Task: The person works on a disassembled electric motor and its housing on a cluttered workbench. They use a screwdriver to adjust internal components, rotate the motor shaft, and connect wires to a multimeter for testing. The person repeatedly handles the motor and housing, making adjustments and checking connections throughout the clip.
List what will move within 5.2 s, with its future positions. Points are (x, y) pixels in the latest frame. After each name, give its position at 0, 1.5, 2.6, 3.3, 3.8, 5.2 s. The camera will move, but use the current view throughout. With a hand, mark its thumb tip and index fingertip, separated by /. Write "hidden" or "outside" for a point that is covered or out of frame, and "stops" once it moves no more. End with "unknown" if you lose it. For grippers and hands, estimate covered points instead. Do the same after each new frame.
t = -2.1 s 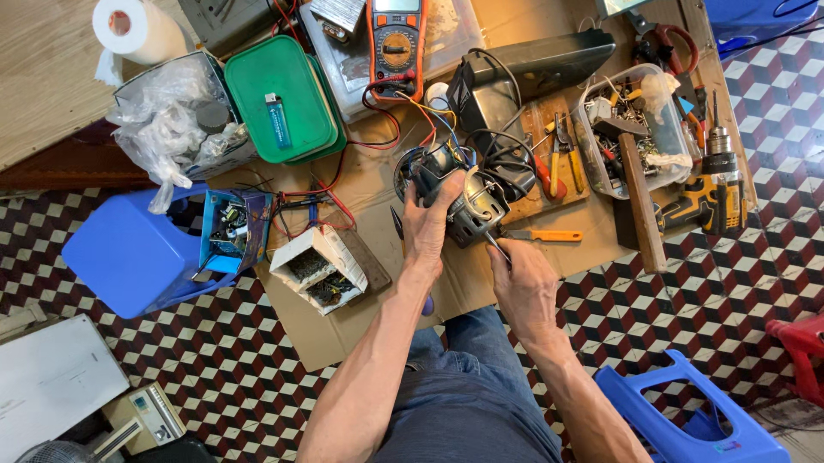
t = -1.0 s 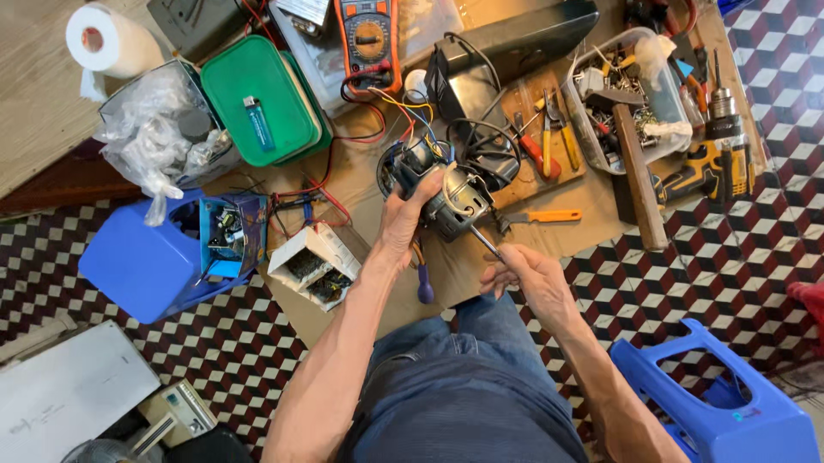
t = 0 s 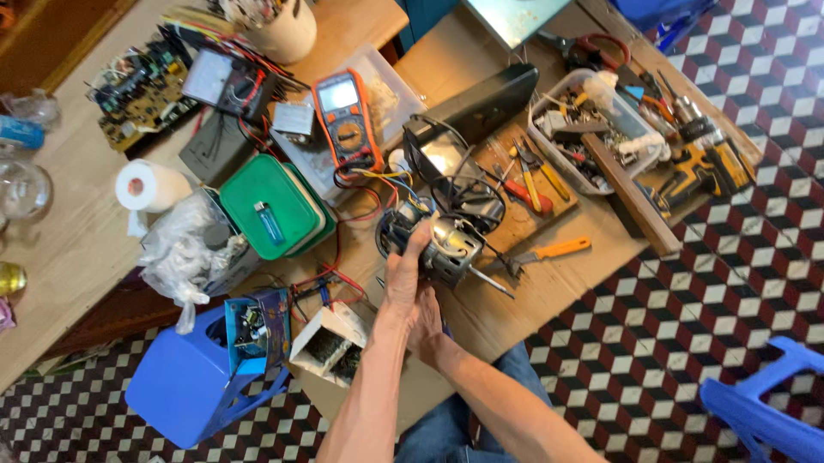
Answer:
yellow-handled long-nose pliers: hidden (540, 291) (499, 306) (558, 322) (520, 269) (478, 257)
left hand: (422, 228)/(425, 219) (423, 238)/(428, 226) (471, 265)/(418, 246) (424, 262)/(433, 252) (427, 268)/(418, 242) (403, 265)/(437, 243)
right hand: (391, 320)/(398, 308) (513, 296)/(514, 293) (512, 321)/(513, 305) (546, 345)/(543, 328) (503, 282)/(513, 272) (471, 274)/(472, 279)

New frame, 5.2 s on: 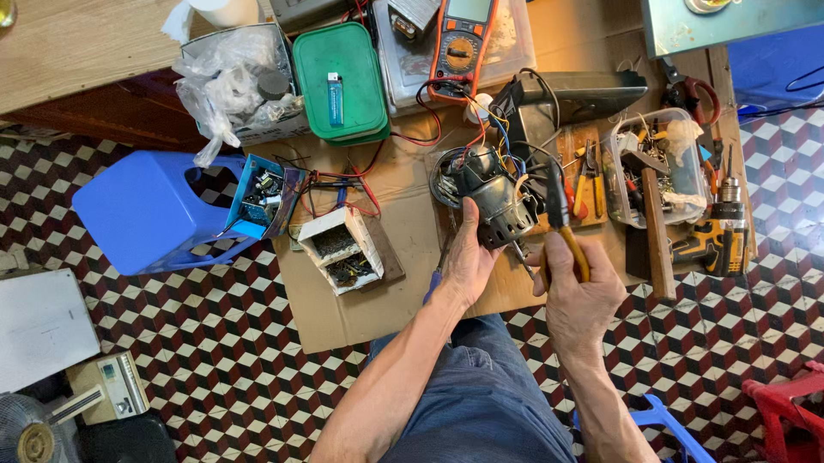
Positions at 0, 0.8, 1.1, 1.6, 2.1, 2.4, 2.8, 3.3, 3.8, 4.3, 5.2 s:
yellow-handled long-nose pliers: (561, 229) (510, 237) (511, 238) (608, 262) (559, 275) (552, 271) (554, 269) (556, 269) (557, 266) (564, 248) (547, 225)
left hand: (465, 204)/(495, 198) (459, 205)/(494, 201) (458, 206)/(494, 201) (479, 218)/(483, 215) (483, 221)/(486, 222) (482, 220)/(487, 219) (478, 222)/(487, 221) (487, 209)/(492, 212) (476, 198)/(497, 202) (473, 196)/(497, 198) (472, 192)/(499, 202)
right hand: (543, 241)/(536, 245) (512, 243)/(518, 251) (505, 245)/(514, 257) (598, 267)/(584, 264) (542, 276)/(538, 277) (535, 270)/(529, 271) (530, 271)/(534, 268) (525, 273)/(532, 270) (531, 270)/(532, 267) (552, 255)/(562, 250) (547, 236)/(551, 244)

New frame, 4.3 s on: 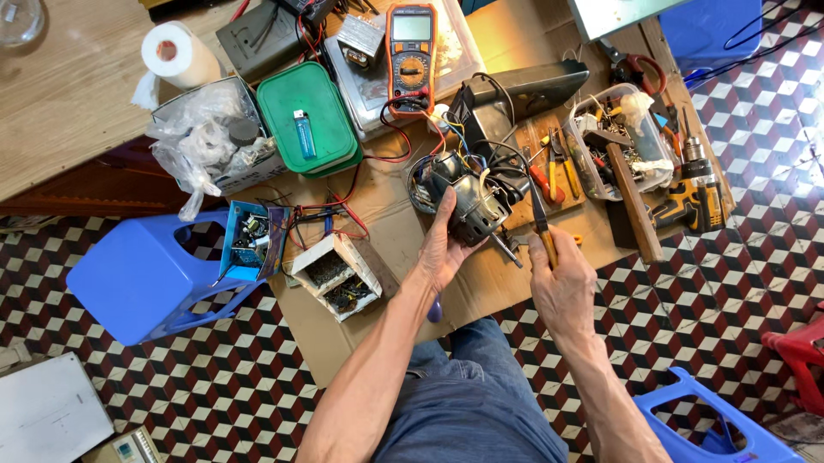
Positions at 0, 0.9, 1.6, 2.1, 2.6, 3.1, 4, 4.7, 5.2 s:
metal electric motor with shaft: (469, 203) (471, 206) (502, 167) (577, 133) (601, 121) (551, 151) (454, 208) stops
yellow-handled long-nose pliers: (542, 228) (523, 211) (527, 227) (594, 202) (641, 169) (717, 178) hidden hidden hidden
black plastic housing with cord: (518, 95) (518, 95) (510, 97) (533, 78) (549, 88) (522, 85) (505, 102) stops
left hand: (448, 196)/(473, 196) (446, 193)/(476, 199) (456, 157)/(509, 153) (535, 117)/(570, 115) (564, 105)/(579, 113) (517, 141)/(527, 140) (438, 184)/(455, 195) (446, 197)/(427, 203) (445, 198)/(407, 205)
right hand: (532, 236)/(541, 230) (525, 221)/(531, 228) (545, 251)/(544, 219) (618, 194)/(614, 159) (655, 171)/(651, 133) (681, 194)/(682, 196) (513, 248)/(501, 248) (506, 256)/(496, 264) (510, 250)/(491, 273)

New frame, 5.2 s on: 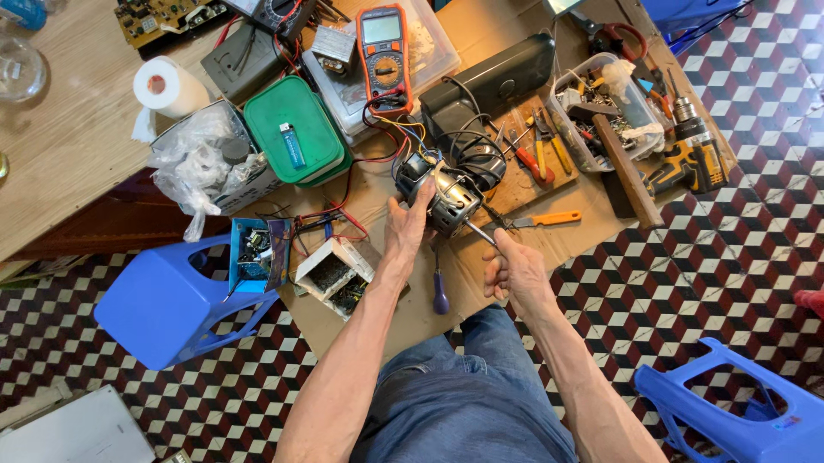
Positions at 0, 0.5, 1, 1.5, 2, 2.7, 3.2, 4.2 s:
metal electric motor with shaft: (447, 198) (442, 195) (445, 198) (442, 199) (444, 197) (442, 195) (443, 195) (464, 190)
yellow-handled long-nose pliers: hidden hidden (496, 150) (544, 161) (551, 273) (519, 270) (534, 286) (536, 228)
left hand: (430, 187)/(399, 201) (413, 214)/(415, 217) (483, 233)/(491, 232) (488, 231)/(489, 241) (488, 229)/(495, 235) (451, 203)/(445, 198) (447, 199)/(457, 205) (452, 178)/(478, 190)
right hand: (502, 231)/(487, 256) (546, 192)/(546, 194) (495, 169)/(501, 154) (551, 172)/(552, 168) (543, 280)/(545, 256) (508, 273)/(523, 281) (526, 290)/(520, 278) (515, 262)/(511, 256)

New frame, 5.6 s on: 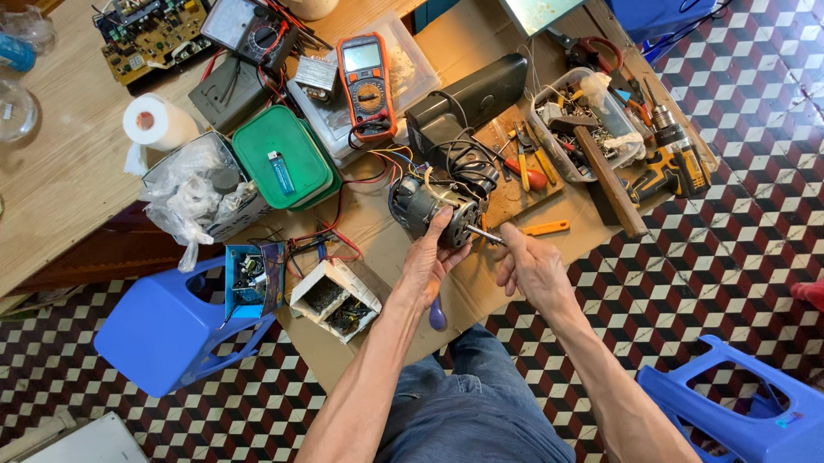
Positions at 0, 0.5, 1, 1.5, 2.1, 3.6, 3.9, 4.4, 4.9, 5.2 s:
left hand: (444, 215)/(457, 224) (445, 218)/(458, 226) (446, 221)/(457, 225) (445, 220)/(457, 225) (431, 234)/(430, 232) (456, 250)/(399, 197) stops
right hand: (509, 230)/(496, 260) (507, 234)/(503, 273) (494, 252)/(504, 248) (507, 244)/(508, 239) (499, 235)/(496, 260) (502, 239)/(499, 272) (495, 252)/(500, 261) (503, 242)/(500, 271) stops

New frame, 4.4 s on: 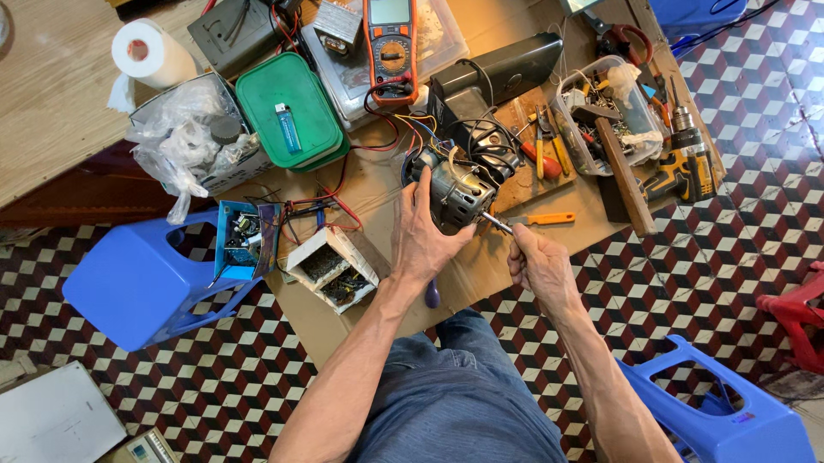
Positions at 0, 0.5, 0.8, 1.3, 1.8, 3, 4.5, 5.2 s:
left hand: (471, 229)/(420, 167) (469, 229)/(423, 167) (470, 228)/(422, 167) (469, 228)/(422, 167) (472, 230)/(417, 171) (459, 190)/(441, 191) (495, 234)/(506, 218) (497, 224)/(502, 221)
right hand: (521, 228)/(514, 257) (519, 227)/(511, 258) (518, 228)/(512, 258) (514, 233)/(514, 258) (510, 237)/(524, 243) (509, 238)/(523, 242) (553, 197)/(538, 221) (600, 181)/(588, 190)

